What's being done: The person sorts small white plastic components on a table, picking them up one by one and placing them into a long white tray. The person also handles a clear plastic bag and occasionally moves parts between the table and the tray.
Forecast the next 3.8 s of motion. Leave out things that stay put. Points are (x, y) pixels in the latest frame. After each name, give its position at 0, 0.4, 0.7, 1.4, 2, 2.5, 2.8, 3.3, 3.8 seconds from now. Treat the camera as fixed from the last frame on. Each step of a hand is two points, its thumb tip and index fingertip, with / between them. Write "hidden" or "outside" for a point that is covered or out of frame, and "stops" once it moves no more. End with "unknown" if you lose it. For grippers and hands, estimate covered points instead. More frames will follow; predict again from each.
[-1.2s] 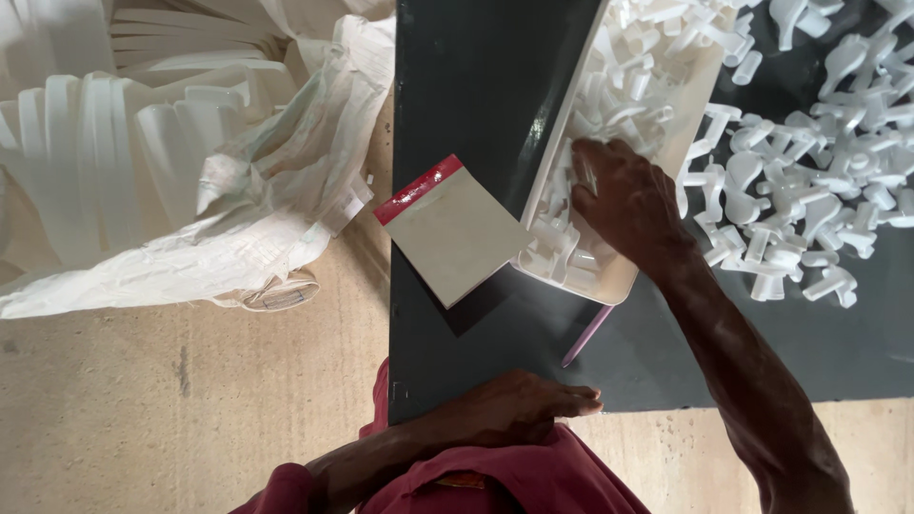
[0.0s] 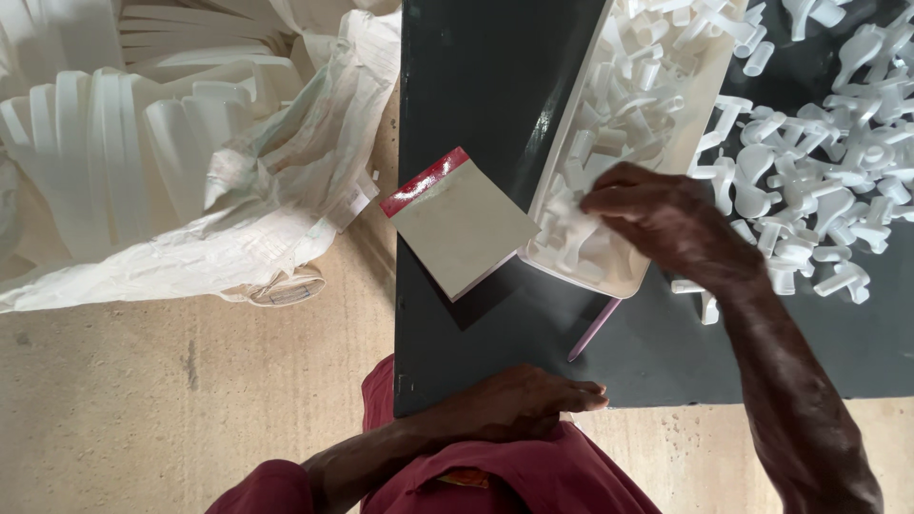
small white plastic part: (586, 221) (638, 228) (854, 197) (816, 188) (763, 138) (722, 100) (725, 81) (731, 49) hidden
left hand: (562, 428)/(603, 399) (556, 426)/(604, 399) (572, 412)/(589, 400) (593, 391)/(567, 416) (565, 414)/(599, 396) stops
right hand: (593, 221)/(581, 215) (675, 220)/(667, 210) (788, 186)/(804, 178) (767, 182)/(778, 156) (625, 139)/(629, 131) (683, 113)/(679, 101) (650, 109)/(632, 58) (706, 57)/(703, 30) (708, 44)/(699, 39)

